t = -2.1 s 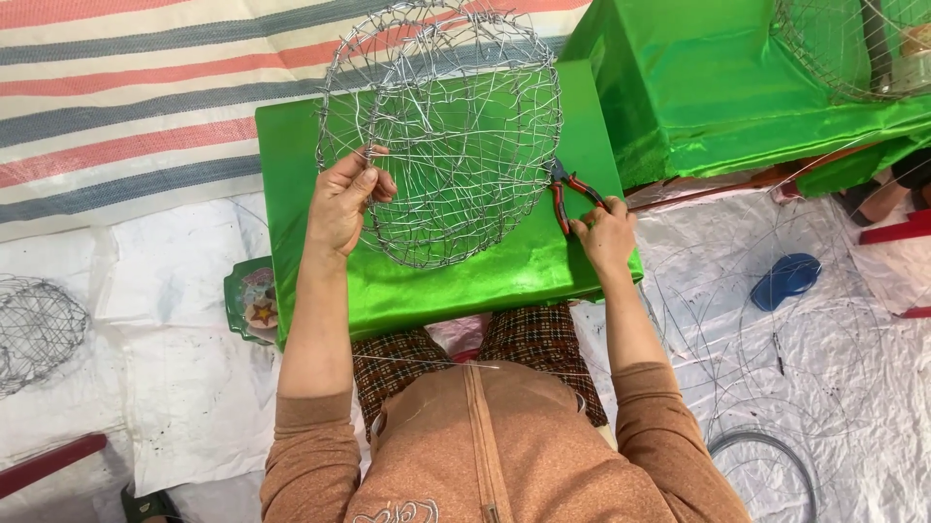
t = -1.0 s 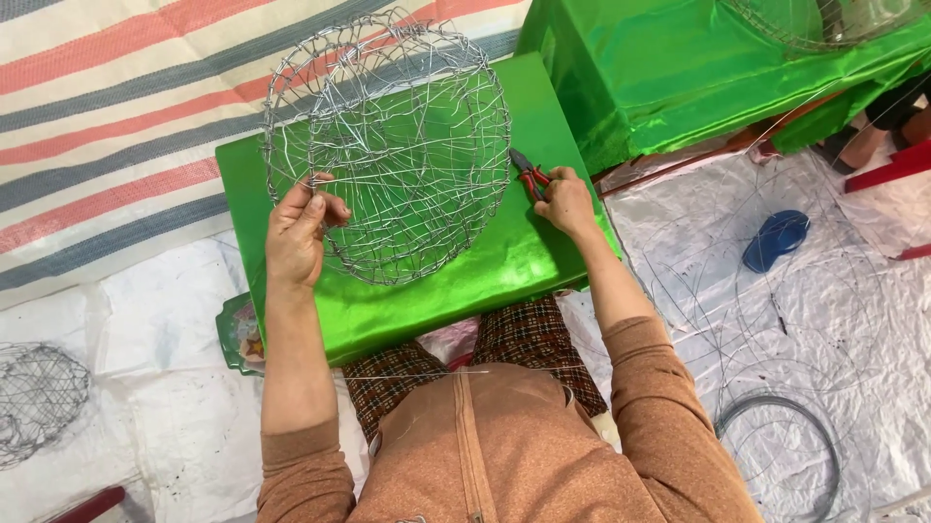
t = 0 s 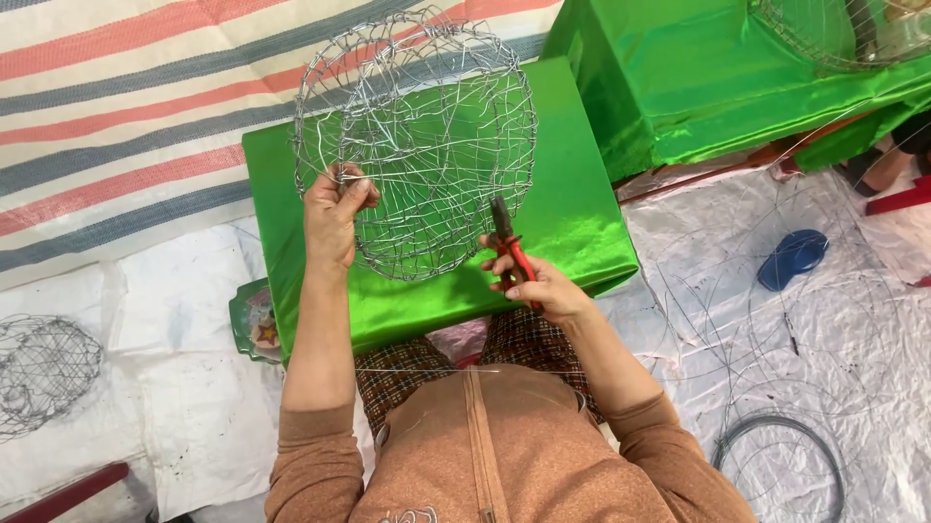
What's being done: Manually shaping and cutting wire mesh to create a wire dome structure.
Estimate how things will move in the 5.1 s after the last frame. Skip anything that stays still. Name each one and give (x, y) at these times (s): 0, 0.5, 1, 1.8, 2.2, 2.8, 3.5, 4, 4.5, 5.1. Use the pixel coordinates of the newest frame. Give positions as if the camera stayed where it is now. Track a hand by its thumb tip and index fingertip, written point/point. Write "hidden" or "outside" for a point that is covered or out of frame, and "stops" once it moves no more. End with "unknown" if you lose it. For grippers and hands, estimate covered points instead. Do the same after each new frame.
silver wire mesh dome: (415, 142) (414, 141) (413, 143) (410, 142) (391, 151) (380, 158) (374, 171) (375, 167) (371, 169) (369, 174)
red and black handled pliers: (511, 251) (511, 246) (513, 257) (535, 248) (566, 213) (545, 216) (540, 222) stops
left hand: (366, 183)/(360, 173) (369, 187)/(366, 177) (393, 210)/(394, 173) (349, 173)/(362, 192) (299, 169)/(310, 206) (272, 171)/(276, 202) (258, 184)/(248, 167) (401, 198)/(400, 177) (434, 178)/(432, 182) (411, 188)/(411, 166)
right hand: (504, 296)/(494, 272) (500, 297)/(488, 266) (506, 309)/(492, 279) (521, 297)/(511, 262) (557, 250)/(550, 230) (536, 222)/(552, 212) (438, 162)/(441, 160) (455, 162)/(460, 154) (447, 166)/(451, 161) (449, 171)/(452, 170)

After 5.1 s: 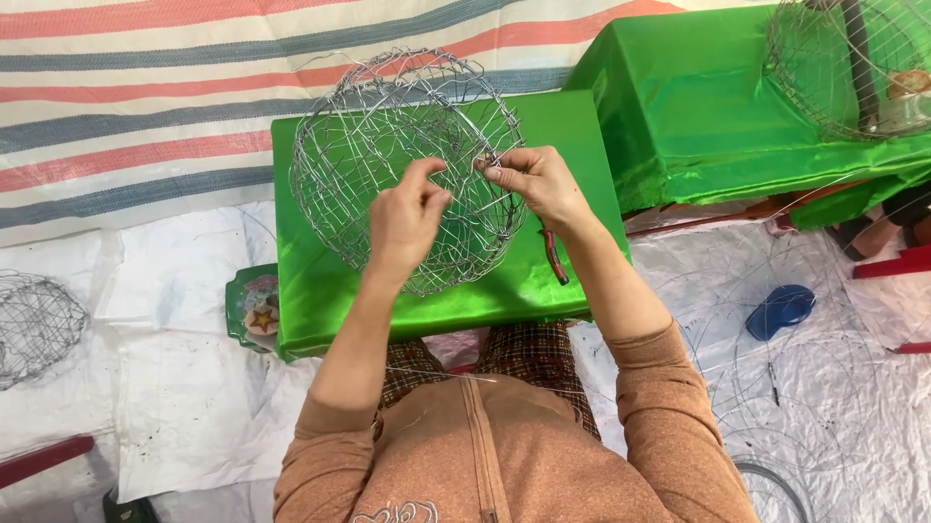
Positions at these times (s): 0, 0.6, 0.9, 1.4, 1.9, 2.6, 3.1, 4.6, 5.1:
silver wire mesh dome: (407, 170) (414, 173) (417, 177) (413, 172) (418, 170) (429, 138) (435, 119) (441, 137) (437, 138)
red and black handled pliers: (554, 241) (554, 241) (554, 241) (554, 241) (554, 241) (554, 241) (554, 241) (491, 232) (493, 233)
left hand: (445, 189)/(448, 168) (433, 207)/(439, 200) (435, 212)/(435, 200) (499, 183)/(481, 156) (483, 171)/(481, 174) (463, 112)/(490, 86) (427, 116)/(433, 70) (462, 166)/(466, 130) (470, 169)/(470, 135)
right hand: (484, 177)/(485, 177) (511, 177)/(508, 174) (527, 179)/(523, 176) (509, 185)/(506, 181) (506, 193)/(507, 191) (504, 140)/(508, 133) (568, 179)/(581, 179) (474, 278)/(466, 235) (476, 274)/(470, 239)

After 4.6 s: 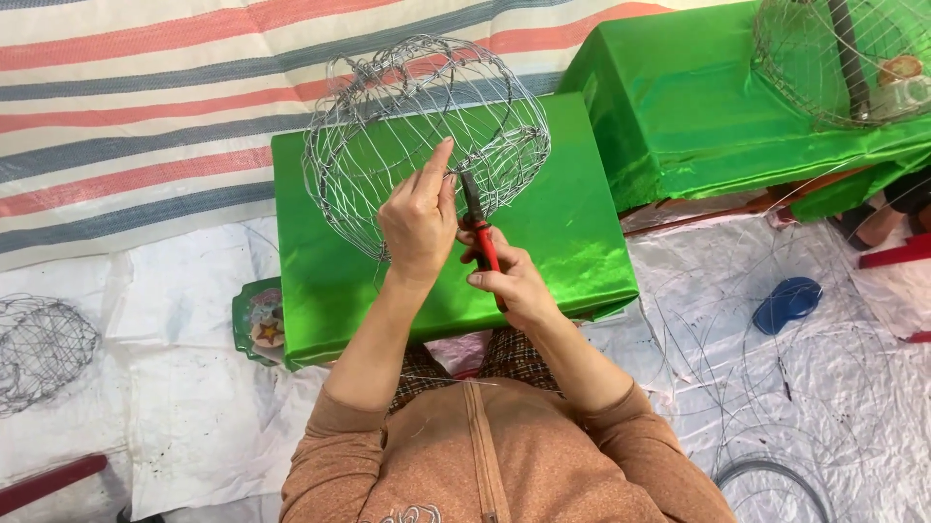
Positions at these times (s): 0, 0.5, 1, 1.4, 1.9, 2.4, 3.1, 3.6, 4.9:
silver wire mesh dome: (426, 147) (423, 148) (422, 148) (420, 148) (416, 149) (415, 148) (423, 149) (417, 140) (426, 178)
red and black handled pliers: (482, 237) (484, 238) (487, 243) (486, 245) (488, 243) (494, 241) (487, 234) (499, 271) (542, 222)
left hand: (448, 174)/(450, 139) (456, 176)/(455, 143) (462, 176)/(456, 147) (457, 175)/(453, 147) (453, 171)/(449, 144) (455, 174)/(455, 149) (453, 184)/(445, 151) (438, 135)/(382, 93) (503, 282)/(500, 269)
right hand: (467, 283)/(458, 242) (470, 280)/(463, 246) (475, 284)/(468, 258) (480, 284)/(472, 261) (491, 271)/(481, 264) (513, 260)/(504, 264) (483, 265)/(490, 258) (499, 292)/(505, 282) (534, 225)/(549, 200)

